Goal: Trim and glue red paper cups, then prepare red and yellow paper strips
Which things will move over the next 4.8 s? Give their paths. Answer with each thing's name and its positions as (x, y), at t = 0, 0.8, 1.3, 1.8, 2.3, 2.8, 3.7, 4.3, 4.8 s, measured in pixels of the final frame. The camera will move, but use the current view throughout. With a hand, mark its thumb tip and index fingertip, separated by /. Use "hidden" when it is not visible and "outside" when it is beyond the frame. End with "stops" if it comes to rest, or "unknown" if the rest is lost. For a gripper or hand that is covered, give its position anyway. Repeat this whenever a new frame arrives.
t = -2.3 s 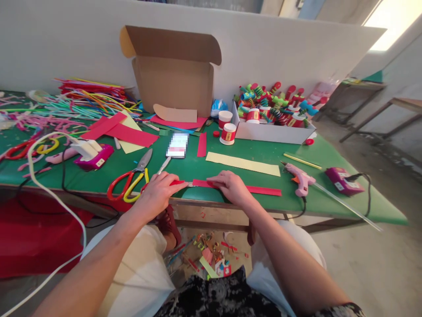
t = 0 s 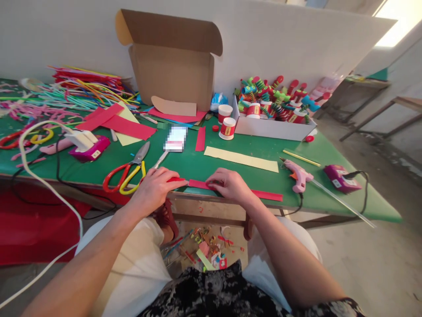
red utility knife: (171, 180) (170, 184) (172, 185) (175, 186) (176, 187) (180, 187) (185, 188) (190, 190) (193, 190)
left hand: (166, 183)/(187, 183) (164, 190)/(188, 184) (164, 191)/(189, 185) (167, 192)/(191, 187) (169, 194)/(193, 187) (170, 195)/(195, 188) (178, 195)/(202, 189) (184, 196)/(206, 190) (187, 197)/(208, 190)
right hand: (209, 183)/(203, 186) (209, 183)/(196, 184) (209, 182)/(196, 183) (208, 182)/(196, 183) (208, 183)/(196, 183) (221, 185)/(208, 186) (221, 185)/(208, 187) (219, 185)/(208, 186) (231, 188)/(220, 188)

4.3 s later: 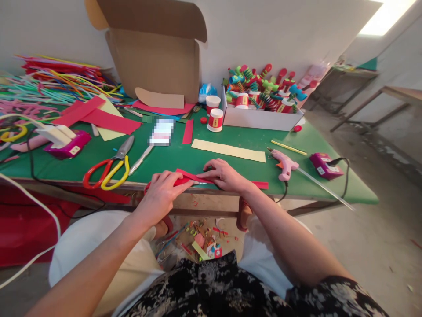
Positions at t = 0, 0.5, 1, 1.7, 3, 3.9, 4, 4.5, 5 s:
red utility knife: (176, 182) (179, 182) (181, 183) (165, 179) (164, 182) (169, 181) (170, 181) (173, 182) (168, 181)
long red paper strip: (222, 182) (221, 183) (220, 183) (199, 177) stops
left hand: (170, 188)/(193, 182) (173, 189)/(195, 182) (174, 190)/(197, 183) (159, 184)/(182, 178) (157, 189)/(184, 180) (163, 188)/(188, 180) (164, 188)/(189, 180) (166, 190)/(191, 182) (162, 187)/(188, 181)
right hand: (207, 176)/(195, 178) (219, 178)/(208, 180) (221, 179)/(207, 180) (197, 172)/(188, 170) (203, 179)/(195, 177) (208, 175)/(195, 176) (208, 175)/(195, 176) (209, 173)/(195, 173) (215, 179)/(207, 177)

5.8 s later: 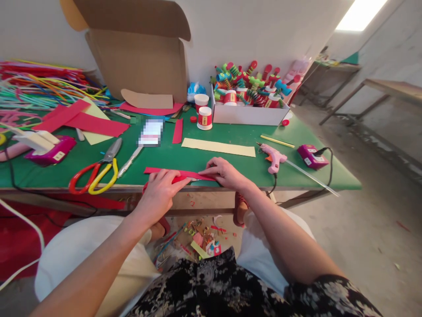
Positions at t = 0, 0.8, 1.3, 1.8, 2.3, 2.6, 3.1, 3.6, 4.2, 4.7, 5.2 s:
red utility knife: (174, 180) (180, 181) (179, 183) (187, 181) (186, 182) (191, 182) (190, 183) (193, 184) (194, 177) stops
long red paper strip: (191, 175) (191, 176) (192, 177) (193, 175) (194, 176) (195, 176) (195, 177) (195, 177) (199, 170) stops
left hand: (166, 188)/(189, 178) (172, 190)/(196, 180) (172, 190)/(195, 181) (178, 191)/(200, 181) (178, 190)/(201, 180) (182, 191)/(204, 181) (184, 190)/(206, 181) (184, 191)/(207, 182) (186, 182)/(207, 176) (186, 185)/(208, 177) (186, 188)/(208, 179)
right hand: (209, 172)/(197, 175) (208, 173)/(196, 176) (219, 175)/(208, 177) (218, 175)/(207, 177) (222, 177)/(213, 178) (223, 177)/(213, 178) (224, 176)/(213, 178) (232, 178)/(221, 180) (224, 173)/(216, 172) stops

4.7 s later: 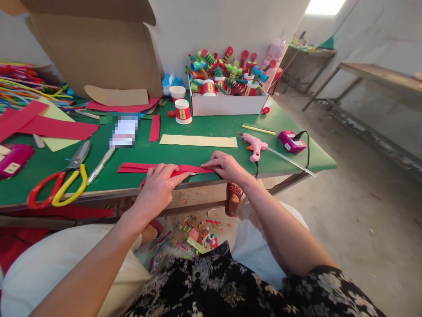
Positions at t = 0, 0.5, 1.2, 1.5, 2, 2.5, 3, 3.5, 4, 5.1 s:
red utility knife: (172, 174) (174, 176) (178, 175) (179, 175) (182, 175) (182, 182) (8, 163) (32, 163) (27, 165) (27, 165)
long red paper strip: (179, 168) (180, 168) (181, 168) (180, 168) (180, 168) (179, 169) (165, 166) (159, 160) (200, 128) (206, 125)
long yellow paper strip: (199, 141) (199, 141) (199, 141) (199, 141) (199, 141) (199, 141) (199, 141) (199, 141) (199, 138) (208, 152)
left hand: (166, 182)/(190, 172) (167, 185)/(190, 174) (170, 184)/(193, 173) (172, 184)/(195, 173) (174, 184)/(197, 173) (175, 188)/(200, 183) (18, 168)/(25, 148) (29, 160)/(43, 149) (156, 150)/(166, 154) (171, 150)/(178, 155)
right hand: (207, 166)/(199, 167) (209, 167)/(200, 167) (213, 167)/(202, 170) (213, 168)/(202, 170) (212, 167)/(202, 170) (212, 167)/(203, 169) (193, 171)/(188, 162) (189, 157)/(186, 160) (221, 125)/(225, 130) (183, 161)/(186, 151)

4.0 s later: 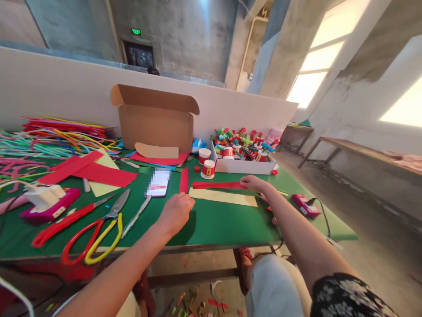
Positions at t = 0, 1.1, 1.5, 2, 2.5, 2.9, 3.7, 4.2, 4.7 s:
long yellow paper strip: (223, 197) (229, 210) (217, 219) (206, 218) (204, 222) (204, 221) (205, 220) (209, 222) (214, 222)
left hand: (186, 206)/(192, 209) (197, 205)/(201, 211) (180, 227)/(184, 235) (181, 219)/(179, 228) (179, 222)/(174, 231) (179, 220)/(173, 229) (178, 220)/(175, 228) (176, 220)/(188, 209) (171, 224)/(197, 223)
right hand: (239, 184)/(242, 189) (206, 218)/(209, 208) (215, 225)/(212, 226) (228, 215)/(227, 218) (230, 215)/(233, 219) (231, 215)/(234, 219) (231, 215)/(234, 217) (240, 217)/(241, 213) (242, 219)/(244, 220)

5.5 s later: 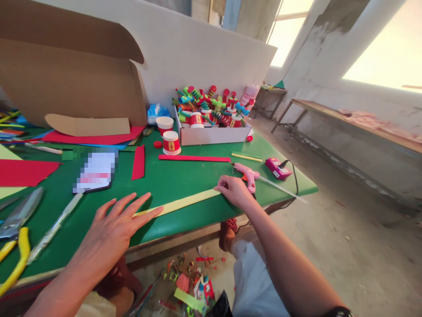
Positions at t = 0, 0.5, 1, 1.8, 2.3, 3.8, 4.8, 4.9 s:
long yellow paper strip: (183, 203) (183, 201) (184, 201) (173, 205) (172, 205) (173, 202) (180, 203) (183, 202)
left hand: (120, 221)/(161, 209) (122, 221)/(162, 209) (122, 220)/(161, 209) (123, 219)/(162, 207) (146, 228)/(169, 207) (167, 223)/(177, 204) (131, 238)/(141, 214) (71, 223)/(91, 206)
right hand: (215, 187)/(220, 191) (179, 223)/(174, 203) (159, 255)/(159, 213) (196, 192)/(198, 196) (197, 192)/(199, 192) (167, 241)/(167, 202) (135, 246)/(133, 209) (136, 245)/(133, 209)

